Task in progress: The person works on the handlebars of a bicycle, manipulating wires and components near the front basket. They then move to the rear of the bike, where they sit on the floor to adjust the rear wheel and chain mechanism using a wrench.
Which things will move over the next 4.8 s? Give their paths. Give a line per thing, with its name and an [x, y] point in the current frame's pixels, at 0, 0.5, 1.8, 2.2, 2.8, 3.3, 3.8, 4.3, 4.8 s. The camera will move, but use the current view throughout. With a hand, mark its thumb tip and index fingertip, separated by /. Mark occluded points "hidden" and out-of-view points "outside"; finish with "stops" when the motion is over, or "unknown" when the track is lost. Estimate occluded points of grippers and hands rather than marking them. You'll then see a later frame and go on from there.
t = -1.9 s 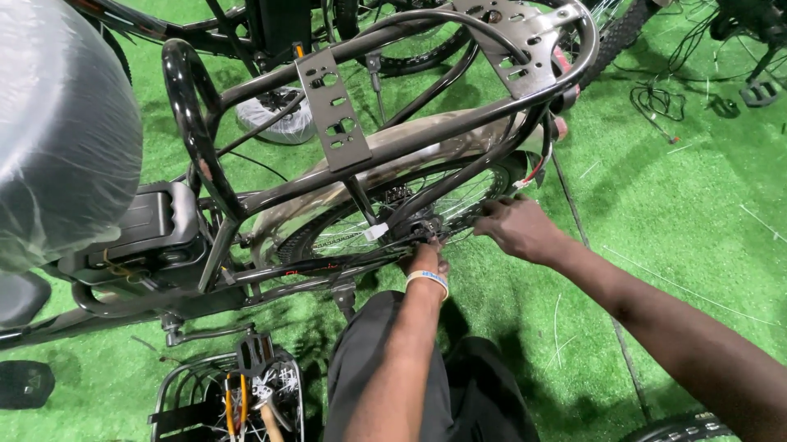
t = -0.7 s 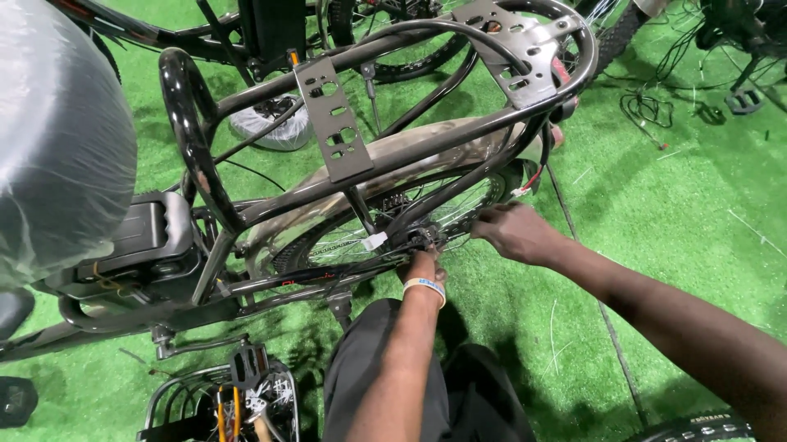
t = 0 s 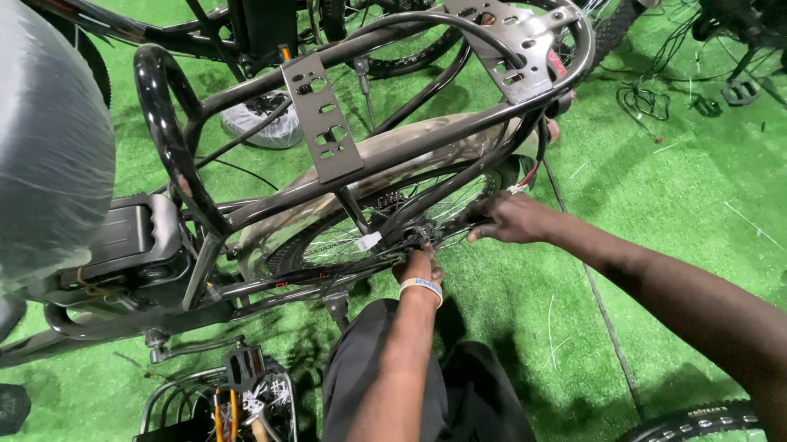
right hand: [475, 238]/[483, 222] [486, 206]/[497, 225] [489, 230]/[483, 219] [483, 237]/[484, 224] [483, 233]/[490, 228] [478, 241]/[485, 225] [476, 246]/[483, 224] [477, 225]/[495, 235] [484, 235]/[498, 233]

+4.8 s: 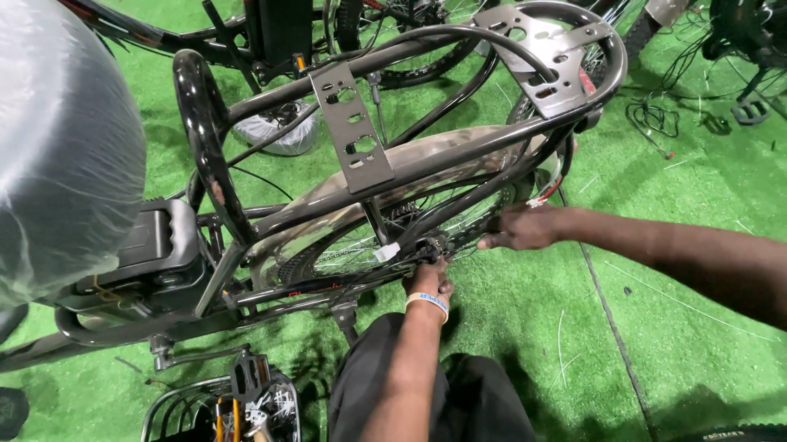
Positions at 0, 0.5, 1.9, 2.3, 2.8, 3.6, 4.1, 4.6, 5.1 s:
folding hex key multi-tool: [489, 230] [482, 221] [480, 224] [483, 228] [487, 230] [481, 229] [513, 229] [497, 284] [446, 232]
left hand: [441, 258]/[439, 261] [445, 258]/[441, 261] [440, 260]/[434, 260] [439, 258]/[435, 259] [439, 254]/[432, 262] [436, 255]/[433, 264] [420, 255]/[410, 266] [421, 254]/[409, 266] [420, 254]/[416, 258]
right hand: [493, 244]/[507, 242] [486, 228]/[485, 224] [489, 245]/[491, 234] [496, 246]/[514, 243] [491, 240]/[511, 241] [477, 241]/[495, 249] [499, 239]/[511, 232] [482, 290]/[486, 280] [442, 242]/[440, 226]

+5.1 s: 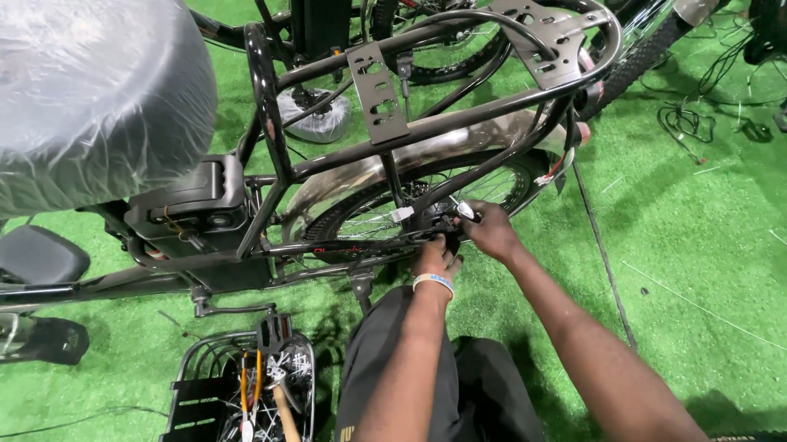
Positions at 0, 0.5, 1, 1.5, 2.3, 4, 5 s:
folding hex key multi-tool: [465, 211] [468, 206] [480, 227] [480, 213] [476, 218] [479, 204] [478, 209]
left hand: [439, 232]/[436, 238] [451, 247]/[446, 239] [452, 234]/[412, 245] [442, 238]/[405, 246] stops
right hand: [460, 220]/[459, 206] [462, 217]/[465, 205] [472, 233]/[475, 219] [480, 227]/[491, 222] [478, 215]/[487, 218] [471, 221]/[489, 212] [488, 210]/[483, 207]

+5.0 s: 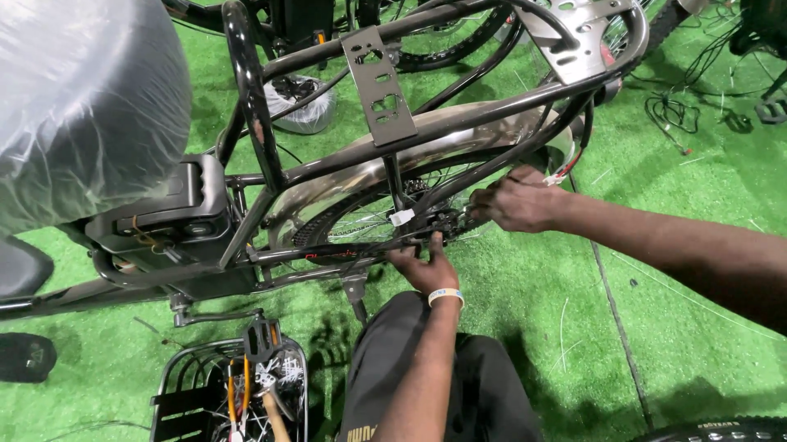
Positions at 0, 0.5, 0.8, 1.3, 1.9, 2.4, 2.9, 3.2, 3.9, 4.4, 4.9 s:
folding hex key multi-tool: [477, 207] [477, 209] [473, 204] [471, 207] [504, 203] [501, 215] [495, 219] [506, 214] [476, 232] [471, 221] [502, 226]
left hand: [437, 240]/[394, 248] [435, 239]/[390, 247] [435, 238]/[390, 245] [434, 236]/[390, 243] [431, 244]/[388, 247] [454, 239]/[451, 239] [454, 252]/[443, 245] [438, 248]/[407, 251] [439, 246]/[422, 256] [442, 247]/[424, 255] [474, 261]/[469, 242]
right hand: [488, 208]/[481, 204] [475, 223]/[478, 202] [483, 207]/[473, 203] [470, 214]/[479, 215] [497, 215]/[495, 202] [496, 227]/[509, 221] [490, 232]/[499, 221] [482, 226]/[501, 235] [461, 231]/[467, 226] [465, 228]/[463, 226] [487, 225]/[486, 217]

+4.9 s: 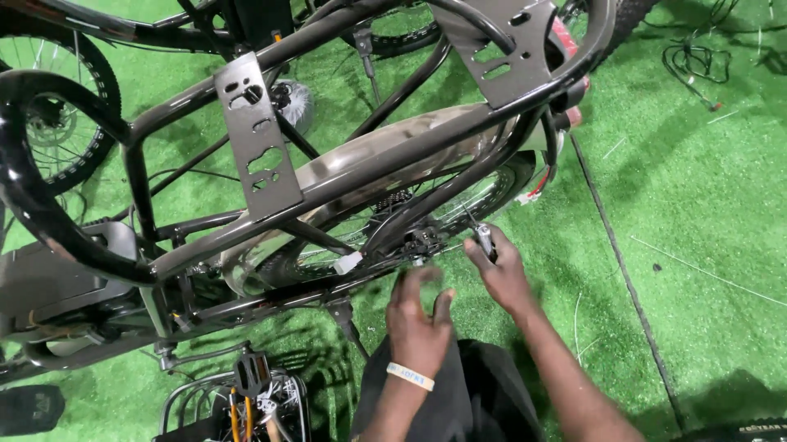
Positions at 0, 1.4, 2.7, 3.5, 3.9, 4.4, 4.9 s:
folding hex key multi-tool: [484, 241] [491, 242] [459, 233] [501, 275] [465, 298] [397, 315] outside
left hand: [449, 292]/[439, 273] [424, 230]/[414, 246] [440, 254]/[422, 224] [411, 318]/[386, 282] [366, 285]/[340, 251] outside/[240, 409] outside
right hand: [467, 243]/[468, 230] [482, 251]/[481, 236] [448, 245]/[450, 226] [488, 278]/[494, 262] [440, 291]/[447, 295] [387, 285]/[389, 296] outside

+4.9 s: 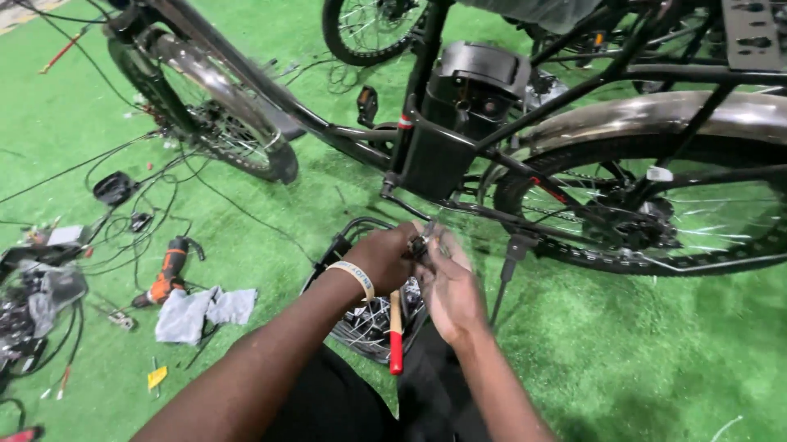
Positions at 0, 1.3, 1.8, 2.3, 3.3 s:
black wire basket of tools and parts: [369, 295] [415, 290] [358, 273] [397, 299] [382, 314]
left hand: [418, 266]/[411, 248] [285, 249]/[278, 249] [286, 256]/[279, 262] [331, 295]/[327, 290] [358, 381]/[350, 357]
right hand: [428, 241]/[432, 227] [450, 316]/[479, 317] unknown

